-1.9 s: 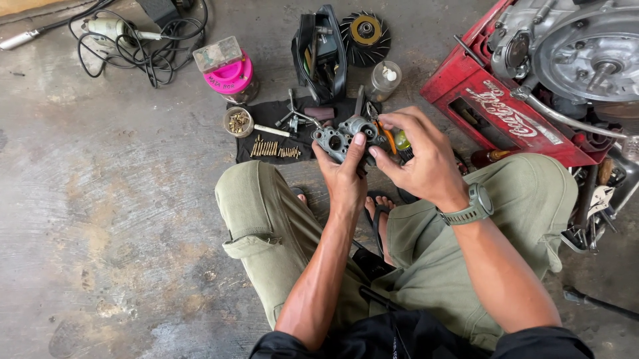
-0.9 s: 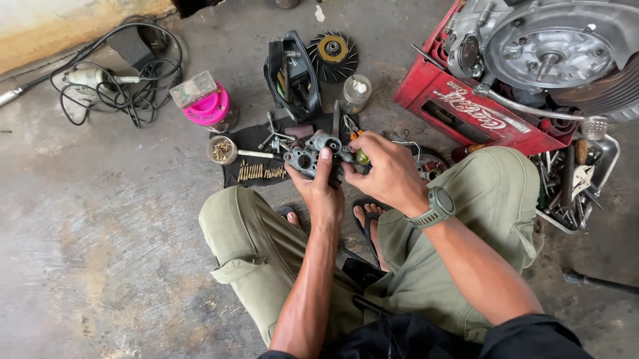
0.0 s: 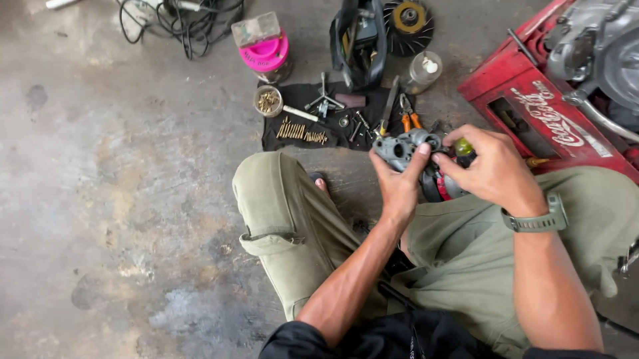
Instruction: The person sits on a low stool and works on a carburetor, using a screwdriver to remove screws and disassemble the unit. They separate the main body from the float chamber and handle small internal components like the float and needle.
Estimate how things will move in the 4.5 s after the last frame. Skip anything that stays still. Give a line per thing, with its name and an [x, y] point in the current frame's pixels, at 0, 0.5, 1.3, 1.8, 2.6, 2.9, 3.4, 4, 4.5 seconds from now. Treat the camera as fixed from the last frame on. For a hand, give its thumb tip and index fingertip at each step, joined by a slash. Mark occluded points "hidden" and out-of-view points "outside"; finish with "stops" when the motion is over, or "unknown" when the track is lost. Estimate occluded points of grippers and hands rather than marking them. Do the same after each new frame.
gray metal carburetor body: [401, 150] [405, 148] [404, 143] [432, 151] [422, 139] [427, 145] [442, 170] [414, 166] [402, 158]
gray metal float chamber: [429, 143] [434, 141] [434, 137] [465, 143] [472, 131] [486, 132] [504, 123] [489, 113] [443, 121]
yellow and black screwdriver: [464, 150] [469, 153] [460, 149] [494, 153] [507, 146] [522, 154] [532, 151] [521, 134] [471, 133]
left hand: [423, 148]/[392, 141] [425, 144]/[398, 137] [413, 139]/[397, 131] [446, 157]/[428, 149] [430, 144]/[413, 133] [416, 154]/[414, 129] [440, 173]/[433, 164] [420, 154]/[407, 160] [402, 145]/[375, 156]
right hand: [440, 158]/[447, 142] [443, 160]/[451, 144] [434, 150]/[438, 123] [467, 156]/[468, 131] [473, 143]/[480, 120] [491, 145]/[497, 120] [505, 133]/[519, 110] [491, 126]/[499, 107] [446, 134]/[452, 112]

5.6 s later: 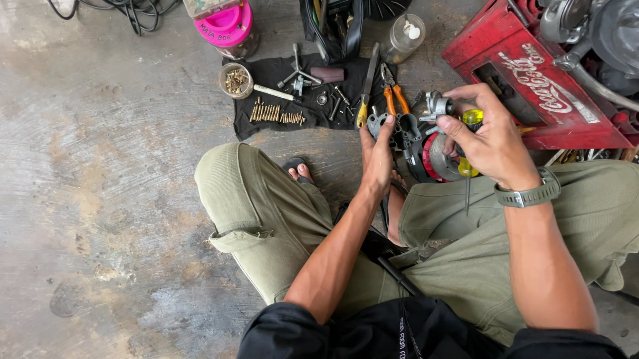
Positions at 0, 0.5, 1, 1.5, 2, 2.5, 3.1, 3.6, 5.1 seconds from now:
gray metal carburetor body: [394, 130] [397, 128] [414, 145] [414, 146] [411, 139] [410, 136] [411, 135] [406, 133] [395, 133]
gray metal float chamber: [438, 106] [443, 104] [455, 101] [461, 98] [467, 97] [469, 96] [469, 95] [470, 98] [483, 123]
yellow and black screwdriver: [469, 145] [474, 145] [483, 143] [488, 143] [492, 140] [494, 140] [494, 140] [500, 141] [503, 168]
left hand: [390, 119]/[362, 125] [392, 118]/[366, 118] [414, 134]/[398, 130] [417, 136]/[404, 133] [407, 125]/[398, 121] [404, 124]/[396, 117] [404, 123]/[397, 116] [393, 125]/[386, 122] [361, 119]/[391, 105]
right hand: [442, 121]/[449, 98] [446, 119]/[453, 96] [457, 116]/[464, 92] [463, 114]/[470, 91] [468, 112]/[478, 90] [470, 112]/[481, 91] [470, 110]/[481, 91] [478, 110]/[482, 86] [501, 131]/[481, 107]

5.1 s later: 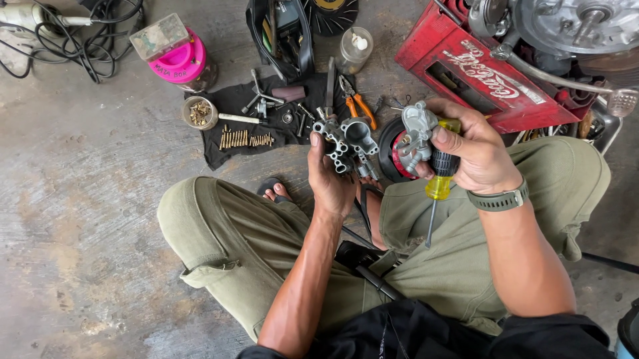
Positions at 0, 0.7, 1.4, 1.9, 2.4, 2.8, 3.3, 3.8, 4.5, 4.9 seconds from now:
gray metal carburetor body: [346, 145] [384, 158] [371, 153] [368, 152] [367, 151] [362, 149] [362, 147] [365, 148] [363, 149] [356, 144]
gray metal float chamber: [418, 126] [461, 105] [450, 111] [448, 113] [462, 119] [437, 133] [417, 141] [410, 150] [419, 126] [448, 98]
yellow and black screwdriver: [443, 165] [481, 148] [473, 153] [472, 154] [476, 160] [467, 160] [462, 162] [461, 153] [460, 140] [498, 114]
left hand: [311, 137]/[338, 119] [368, 145]/[370, 146] [349, 139]/[358, 134] [346, 137]/[355, 134] [343, 136]/[352, 134] [338, 134]/[347, 131] [333, 135]/[345, 132] [339, 136]/[363, 124] [332, 137]/[355, 128] [327, 132]/[353, 128]
right hand: [434, 131]/[414, 112] [475, 121]/[469, 88] [466, 126]/[455, 97] [465, 128]/[452, 97] [483, 133]/[459, 103] [453, 145]/[438, 112] [421, 161]/[421, 130] [424, 164]/[416, 138] [425, 144]/[425, 113] [454, 121]/[454, 86]

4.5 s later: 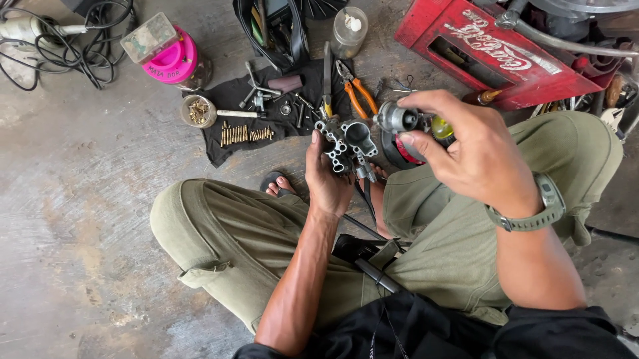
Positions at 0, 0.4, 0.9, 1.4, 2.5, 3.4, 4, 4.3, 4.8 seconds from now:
gray metal carburetor body: [346, 145] [338, 140] [300, 100] [317, 89] stops
gray metal float chamber: [397, 119] [425, 86] [415, 29] [435, 23] [453, 9] [460, 13] [407, 50] [401, 49] [399, 56]
yellow and black screwdriver: [442, 132] [481, 101] [463, 41] [481, 41] [496, 23] [488, 52] [443, 96] stops
left hand: [315, 133]/[340, 122] [308, 128]/[338, 122] [292, 87]/[271, 103] [313, 78]/[304, 85] [342, 24]/[348, 22] outside [373, 79]/[370, 63] [358, 78]/[360, 61] [361, 84]/[364, 70]
right hand: [404, 139]/[403, 104] [433, 111]/[431, 72] [425, 47]/[421, 15] [444, 37]/[442, 10] [460, 22]/outside [484, 21]/outside [430, 64]/[407, 29] [419, 65]/[402, 28] [415, 68]/[399, 34]

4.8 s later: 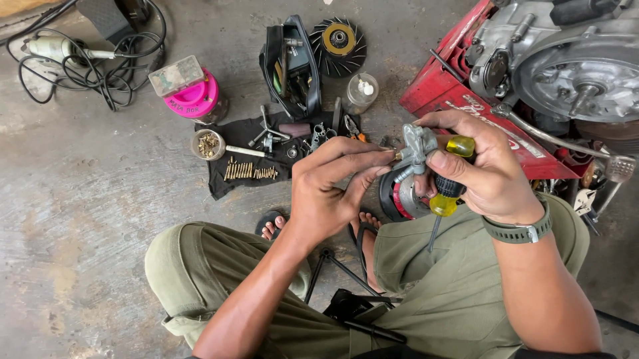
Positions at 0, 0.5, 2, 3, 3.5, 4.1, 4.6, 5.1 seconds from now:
gray metal float chamber: [417, 145] [407, 153] [394, 145] [387, 144] [388, 144] [375, 139] [356, 148] [348, 148]
yellow and black screwdriver: [450, 182] [442, 184] [428, 182] [423, 182] [424, 184] [419, 157] [390, 170] [396, 167]
small brass jet: [394, 157] [381, 166] [369, 156] [364, 156] [364, 156] [342, 135] [339, 137] [328, 131]
left hand: [385, 167]/[390, 157] [380, 174]/[374, 167] [363, 161]/[363, 152] [357, 159]/[359, 152] [360, 159]/[359, 154] [337, 141]/[340, 137] [335, 142]/[337, 138] [324, 138]/[327, 137]
right hand: [431, 158]/[418, 126] [420, 166]/[406, 135] [406, 156]/[394, 131] [398, 154]/[389, 131] [399, 156]/[390, 130] [384, 159]/[385, 126] [360, 164]/[360, 139] [364, 174]/[362, 134]

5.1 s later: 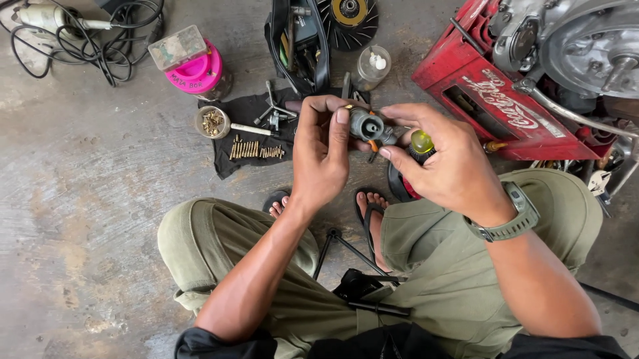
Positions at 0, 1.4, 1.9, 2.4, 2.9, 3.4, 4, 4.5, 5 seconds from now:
gray metal float chamber: [369, 126] [358, 120] [359, 120] [348, 111] [347, 110] [345, 106] [351, 104] [354, 105] [342, 112]
yellow and black screwdriver: [421, 147] [417, 139] [418, 138] [406, 131] [403, 127] [401, 129] [397, 120] [386, 130] [363, 133]
small brass jet: [348, 107] [339, 97] [340, 98] [334, 87] [334, 86] [327, 81] [336, 83] [288, 56] [276, 49]
left hand: [345, 114]/[346, 113] [335, 105]/[335, 105] [338, 105]/[336, 106] [328, 92]/[328, 88] [329, 90]/[329, 90] [324, 87]/[324, 87] [332, 88]/[329, 89] [282, 62]/[283, 66] [271, 54]/[272, 56]
right hand: [386, 154]/[385, 110] [379, 144]/[381, 116] [380, 143]/[383, 117] [368, 131]/[371, 110] [364, 129]/[372, 112] [361, 134]/[370, 101] [362, 122]/[366, 98] [360, 112]/[364, 108] [343, 115]/[349, 116]

